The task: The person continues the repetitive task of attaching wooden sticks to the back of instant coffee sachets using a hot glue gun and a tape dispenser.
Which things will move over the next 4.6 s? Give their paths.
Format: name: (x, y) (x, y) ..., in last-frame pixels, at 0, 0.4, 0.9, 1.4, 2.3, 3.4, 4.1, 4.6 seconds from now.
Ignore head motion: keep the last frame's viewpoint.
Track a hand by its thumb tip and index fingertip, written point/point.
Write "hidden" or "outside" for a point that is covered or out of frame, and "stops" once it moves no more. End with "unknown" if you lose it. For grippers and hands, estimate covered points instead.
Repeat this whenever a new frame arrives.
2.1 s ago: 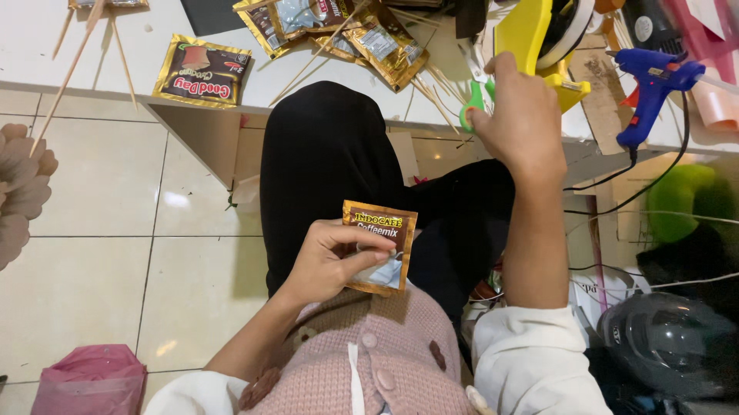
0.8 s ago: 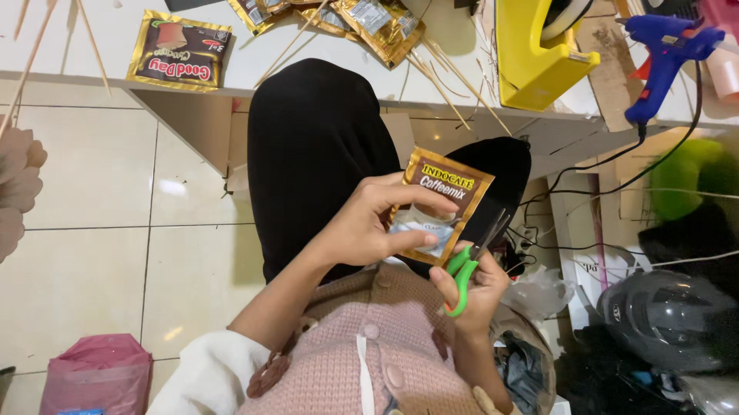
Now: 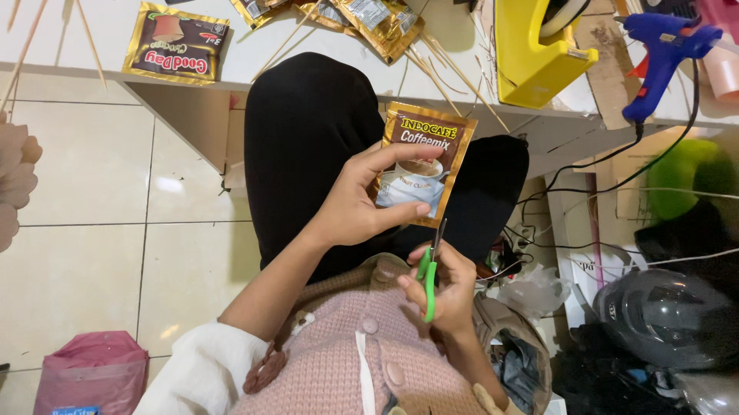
brown and gold Indocafe Coffeemix sachet: (421, 165) (420, 165) (420, 165) (420, 165) (419, 165) (414, 179) (423, 193) (427, 199)
left hand: (432, 219)/(439, 160) (433, 217)/(437, 160) (432, 222)/(439, 160) (434, 221)/(439, 157) (436, 219)/(437, 158) (430, 231)/(433, 173) (434, 247)/(440, 189) (435, 252)/(443, 197)

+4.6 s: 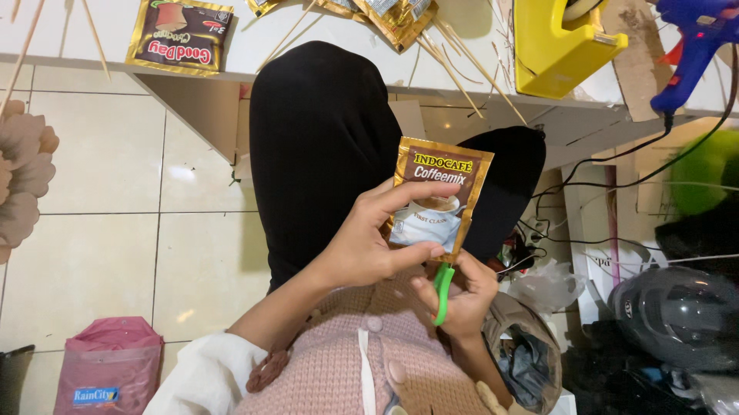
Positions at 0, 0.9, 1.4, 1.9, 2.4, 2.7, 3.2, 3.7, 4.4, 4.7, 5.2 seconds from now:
brown and gold Indocafe Coffeemix sachet: (436, 199) (443, 211) (446, 217) (451, 223) (453, 230) (457, 236) (460, 240) (458, 244) (458, 246) (459, 251) (446, 264)
green-handled scissors: (447, 270) (452, 278) (452, 287) (455, 293) (461, 298) (464, 303) (467, 303) (468, 303) (466, 302) (466, 305) (514, 258)
left hand: (444, 256)/(453, 198) (449, 270)/(461, 211) (452, 277)/(464, 216) (455, 279)/(469, 225) (454, 284)/(475, 230) (457, 291)/(477, 237) (459, 297)/(480, 242) (456, 300)/(480, 246) (452, 301)/(479, 250) (455, 306)/(480, 257) (440, 310)/(470, 292)
right hand: (411, 282)/(429, 276) (419, 279)/(436, 275) (432, 275)/(439, 284) (433, 279)/(446, 278) (432, 284)/(448, 266) (436, 292)/(455, 257) (441, 288)/(457, 263) (442, 278)/(459, 257) (441, 276)/(464, 247) (440, 286)/(459, 260) (469, 274)/(489, 266)

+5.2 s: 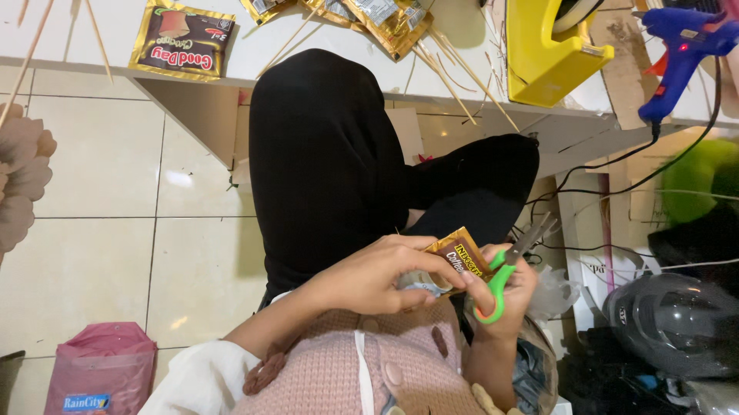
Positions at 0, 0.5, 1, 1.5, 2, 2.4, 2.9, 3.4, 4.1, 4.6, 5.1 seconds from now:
brown and gold Indocafe Coffeemix sachet: (441, 265) (466, 238) (452, 238) (402, 194) stops
green-handled scissors: (508, 261) (522, 260) (502, 266) (452, 271) (441, 276) stops
left hand: (436, 310)/(465, 292) (445, 277)/(458, 234) (453, 273)/(468, 248) (426, 240)/(410, 189) (431, 244)/(408, 194) (430, 241)/(407, 195) (433, 240)/(412, 197) stops
right hand: (464, 276)/(484, 269) (476, 267)/(494, 253) (456, 275)/(474, 261) (422, 303)/(428, 274) (404, 295)/(422, 285) (407, 297)/(424, 288) (406, 294)/(424, 286) stops

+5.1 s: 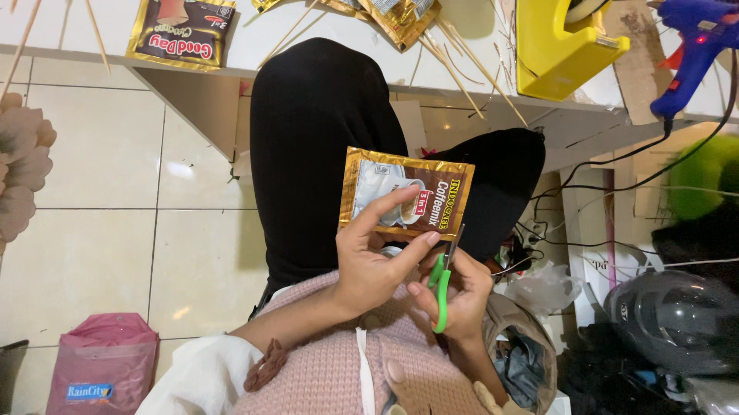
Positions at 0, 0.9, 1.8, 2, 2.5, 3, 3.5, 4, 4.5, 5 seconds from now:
brown and gold Indocafe Coffeemix sachet: (405, 194) (411, 198) (424, 211) (424, 211) (429, 216) (434, 222) (439, 227) (431, 226) (434, 218) (416, 208)
green-handled scissors: (446, 270) (447, 268) (455, 272) (455, 272) (458, 276) (460, 282) (466, 287) (524, 255) (501, 256) (480, 256)
left hand: (436, 240)/(417, 195) (439, 246)/(422, 200) (449, 264)/(435, 214) (450, 264)/(437, 214) (454, 268)/(439, 218) (456, 272)/(446, 222) (459, 277)/(449, 227) (457, 277)/(457, 240) (432, 235)/(447, 217) (417, 228)/(428, 200)
right hand: (409, 288)/(426, 279) (411, 279)/(426, 271) (424, 279)/(437, 260) (428, 274)/(439, 265) (428, 271)/(438, 258) (437, 272)/(447, 254) (441, 274)/(454, 256) (492, 264)/(497, 255) (451, 254)/(475, 255) (434, 263)/(456, 258)

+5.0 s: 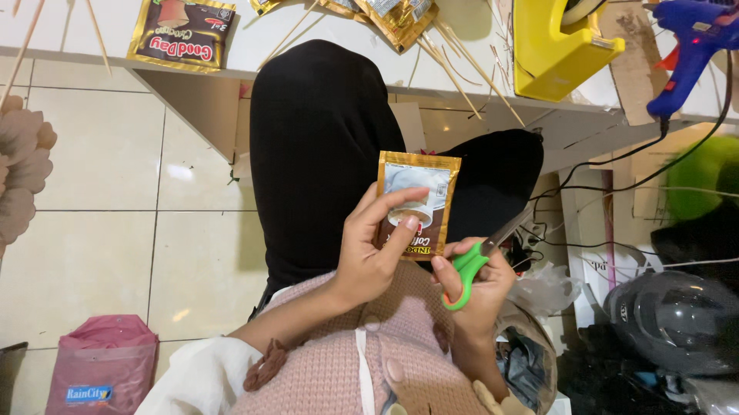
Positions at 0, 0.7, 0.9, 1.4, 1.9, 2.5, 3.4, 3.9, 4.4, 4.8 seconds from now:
brown and gold Indocafe Coffeemix sachet: (415, 206) (434, 242) (432, 234) (433, 211) (397, 190) (399, 194) (396, 192) (401, 196) (408, 202) (413, 205)
green-handled scissors: (479, 255) (522, 246) (521, 247) (490, 253) (443, 273) (436, 275) (433, 270) (437, 269) (440, 268) (443, 268)
left hand: (416, 226)/(427, 199) (430, 271)/(449, 255) (427, 259)/(437, 229) (438, 253)/(435, 235) (418, 230)/(392, 181) (419, 236)/(397, 191) (415, 233)/(391, 187) (420, 238)/(398, 193) (424, 244)/(404, 199) (431, 245)/(407, 198)
right hand: (433, 262)/(455, 257) (484, 254)/(500, 248) (476, 252)/(500, 250) (441, 259)/(466, 254) (402, 310)/(414, 275) (399, 295)/(415, 280) (397, 289)/(415, 281) (403, 289)/(418, 281) (407, 284)/(423, 281) (407, 281)/(427, 278)

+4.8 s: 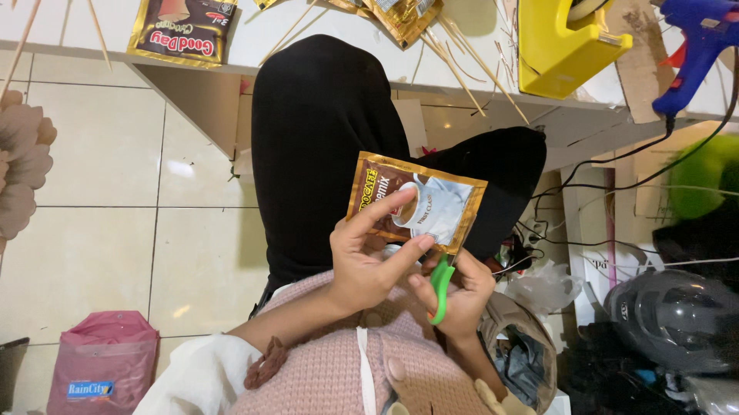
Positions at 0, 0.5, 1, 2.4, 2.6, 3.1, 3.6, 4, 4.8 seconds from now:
brown and gold Indocafe Coffeemix sachet: (416, 203) (422, 210) (427, 214) (417, 206) (422, 206) (405, 197) stops
green-handled scissors: (446, 266) (452, 269) (455, 272) (502, 259) (505, 257) (461, 260) (437, 275) stops
left hand: (434, 243)/(410, 197) (438, 248)/(417, 202) (440, 254)/(425, 207) (435, 245)/(418, 198) (444, 250)/(425, 201) (429, 235)/(406, 187) (424, 240)/(394, 191) (425, 239)/(396, 192) (423, 237)/(392, 188)
right hand: (409, 280)/(429, 277) (416, 278)/(433, 278) (420, 271)/(433, 266) (459, 268)/(472, 262) (457, 257)/(476, 260) (417, 277)/(437, 267) (401, 301)/(413, 283) (403, 298)/(415, 283) (404, 287)/(421, 284)

